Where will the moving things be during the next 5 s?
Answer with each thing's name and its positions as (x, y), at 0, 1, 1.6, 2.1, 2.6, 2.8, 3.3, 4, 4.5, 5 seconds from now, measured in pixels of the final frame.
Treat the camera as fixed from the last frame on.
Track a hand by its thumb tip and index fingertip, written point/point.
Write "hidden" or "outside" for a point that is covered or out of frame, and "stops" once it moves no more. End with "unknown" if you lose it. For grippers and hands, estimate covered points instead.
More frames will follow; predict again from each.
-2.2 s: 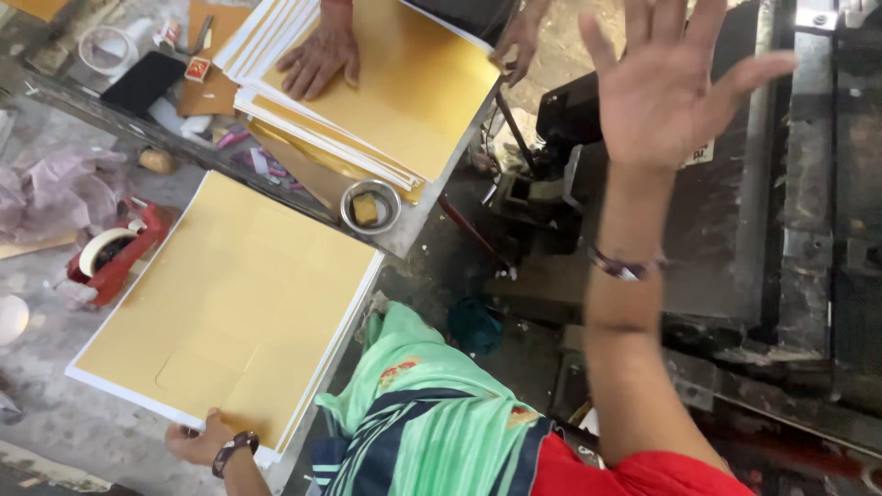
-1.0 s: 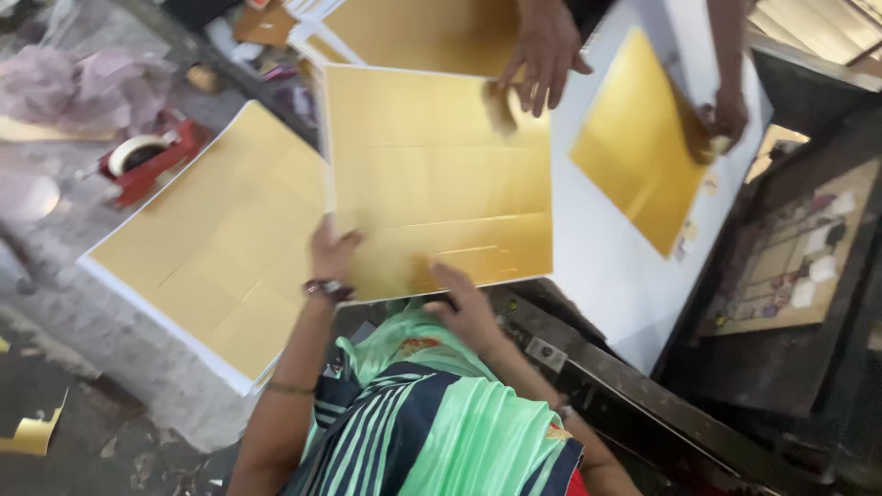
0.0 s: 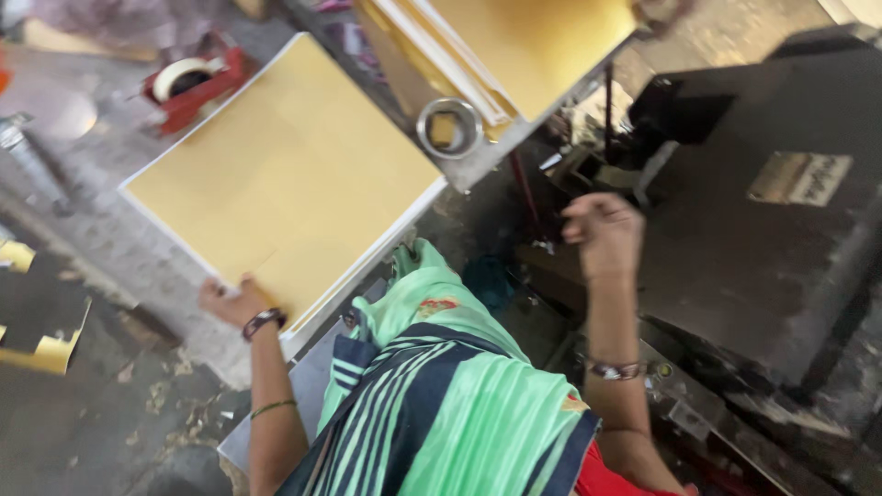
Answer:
gold card sheet: hidden (594, 178) (289, 188) (286, 182) (286, 182) (286, 182) (286, 182) hidden hidden hidden
gold card sheet: (531, 41) (531, 41) (531, 41) (531, 41) (531, 41) (531, 41) (583, 156) (284, 189) (292, 183) (292, 183)
left hand: (236, 264)/(194, 270) (485, 200)/(479, 181) (233, 267)/(217, 258) (236, 261)/(221, 266) (308, 201)/(296, 190) (475, 206)/(474, 190) (473, 178)/(460, 163) (245, 256)/(219, 260) (236, 249)/(197, 253) (294, 228)/(252, 209)
right hand: (583, 206)/(584, 206) (524, 220)/(542, 186) (432, 137)/(445, 107) (492, 140)/(491, 138) outside outside (491, 258)/(493, 219) (446, 201)/(445, 152) (481, 176)/(477, 161) unknown

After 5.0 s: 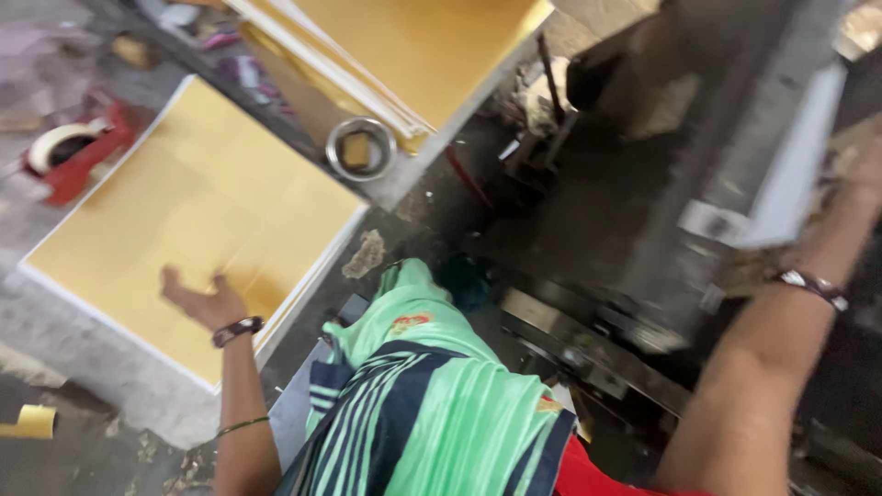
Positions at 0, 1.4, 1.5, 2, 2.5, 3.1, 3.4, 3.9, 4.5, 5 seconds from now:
gold card sheet: (420, 41) hidden hidden hidden (684, 130) (273, 186) (203, 239) (193, 243) stops
gold card sheet: hidden (427, 24) (427, 24) (427, 24) (427, 24) (427, 24) hidden hidden hidden (468, 194)
left hand: (220, 269)/(170, 259) (167, 305)/(126, 303) (165, 304)/(114, 298) (147, 304)/(87, 309) (358, 206)/(351, 181) (221, 270)/(187, 259) (178, 316)/(147, 317) (178, 310)/(142, 306) (335, 235)/(330, 214) (386, 206)/(375, 188)

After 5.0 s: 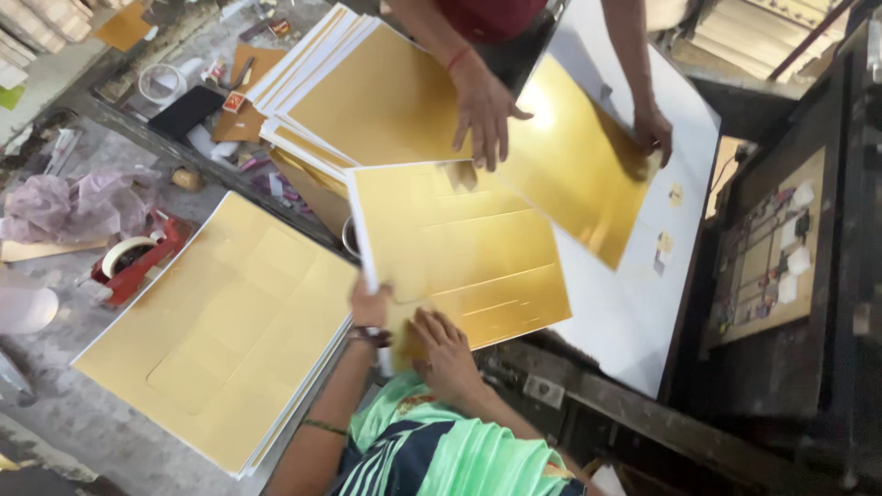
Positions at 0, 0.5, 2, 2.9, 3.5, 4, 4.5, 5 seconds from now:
gold card sheet: (462, 259) (230, 331) (227, 329) hidden hidden hidden hidden hidden
gold card sheet: (579, 158) (579, 158) (594, 220) (235, 319) (226, 323) (226, 323) (226, 323) hidden
gold card sheet: (386, 99) (386, 99) (386, 99) hidden hidden hidden (410, 233) (234, 320)
left hand: (392, 281)/(380, 267) (189, 399)/(171, 394) (453, 274)/(445, 253) (201, 394)/(169, 404) (191, 406)/(154, 405) (361, 297)/(360, 280) (364, 278)/(342, 265) (214, 396)/(187, 406)
right hand: (417, 360)/(415, 313) (350, 358)/(349, 340) (523, 238)/(539, 212) (364, 296)/(363, 261) (626, 151)/(616, 152) (698, 181)/(706, 174) (427, 330)/(418, 298) (369, 331)/(358, 307)

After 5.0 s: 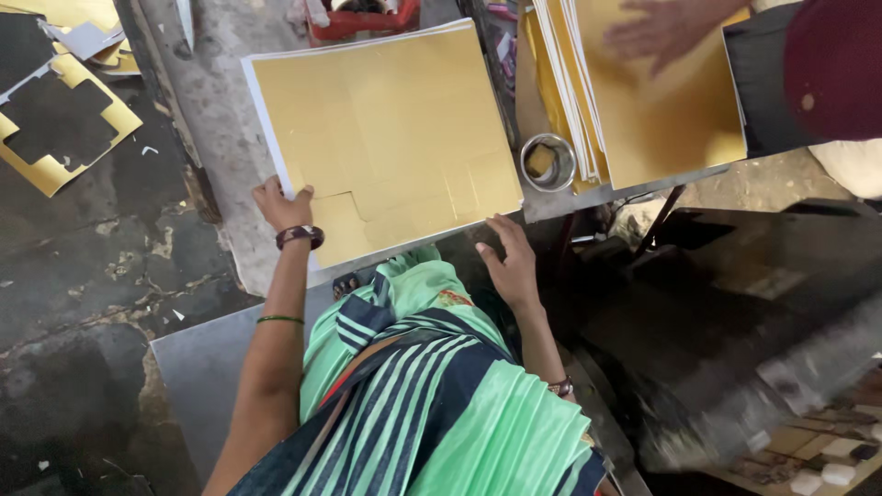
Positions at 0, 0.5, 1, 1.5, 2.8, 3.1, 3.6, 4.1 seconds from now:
gold card sheet: hidden hidden hidden (677, 283) (371, 134) stops
gold card sheet: (661, 90) (661, 90) (661, 90) (661, 90) hidden hidden (762, 327) (550, 180)
left hand: (310, 183)/(285, 172) (304, 173)/(269, 145) (423, 191)/(427, 171) (551, 253)/(548, 225) (298, 175)/(261, 157) (346, 159)/(327, 134) (479, 235)/(485, 219) (443, 191)/(434, 179)
right hand: (483, 247)/(492, 221) (554, 271)/(557, 262) unknown

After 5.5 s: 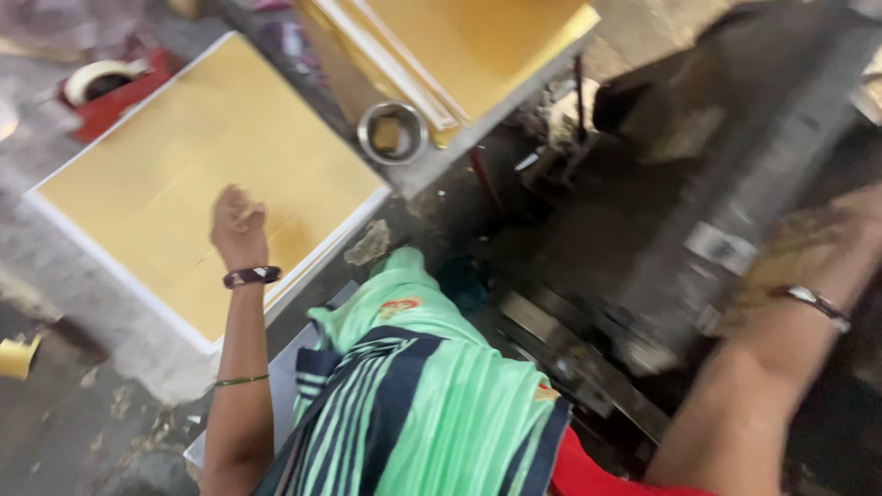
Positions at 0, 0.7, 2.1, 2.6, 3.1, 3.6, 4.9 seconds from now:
gold card sheet: hidden (397, 132) (207, 205) (207, 205) (207, 205) hidden hidden
gold card sheet: (475, 44) (475, 44) hidden (611, 194) (256, 174) (218, 193) (205, 199)
gold card sheet: hidden outside outside outside outside hidden (484, 168)
left hand: (241, 198)/(233, 181) (313, 190)/(288, 173) (159, 205)/(149, 197) (458, 205)/(451, 180) (205, 243)/(188, 233) (170, 252)/(148, 244) (413, 192)/(401, 171)
right hand: (845, 164)/(856, 158) (421, 254)/(421, 220) outside (532, 198)/(548, 181) (402, 250)/(402, 221) (365, 253)/(361, 227) (420, 265)/(433, 228)

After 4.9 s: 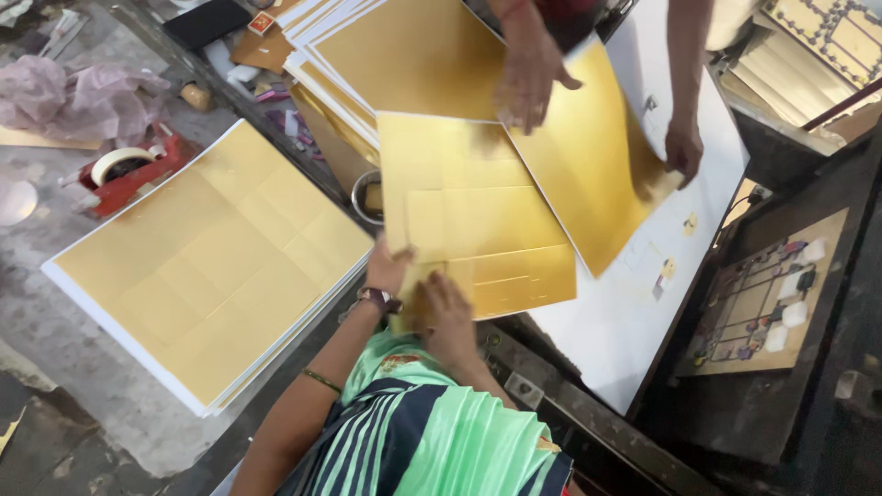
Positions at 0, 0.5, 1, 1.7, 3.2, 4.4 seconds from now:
gold card sheet: (475, 220) (188, 260) (211, 264) (211, 264) hidden hidden
gold card sheet: (593, 154) (593, 154) hidden hidden (212, 260) (212, 266)
gold card sheet: (413, 58) (413, 58) (413, 58) (413, 58) hidden (494, 225)
left hand: (411, 246)/(399, 228) (149, 340)/(125, 325) (154, 322)/(126, 328) (244, 264)/(243, 258) (171, 325)/(154, 321) (433, 241)/(416, 221)
right hand: (422, 315)/(432, 278) (355, 321)/(355, 293) (380, 301)/(379, 297) (817, 229)/(807, 228) (384, 298)/(380, 280) (437, 302)/(445, 272)

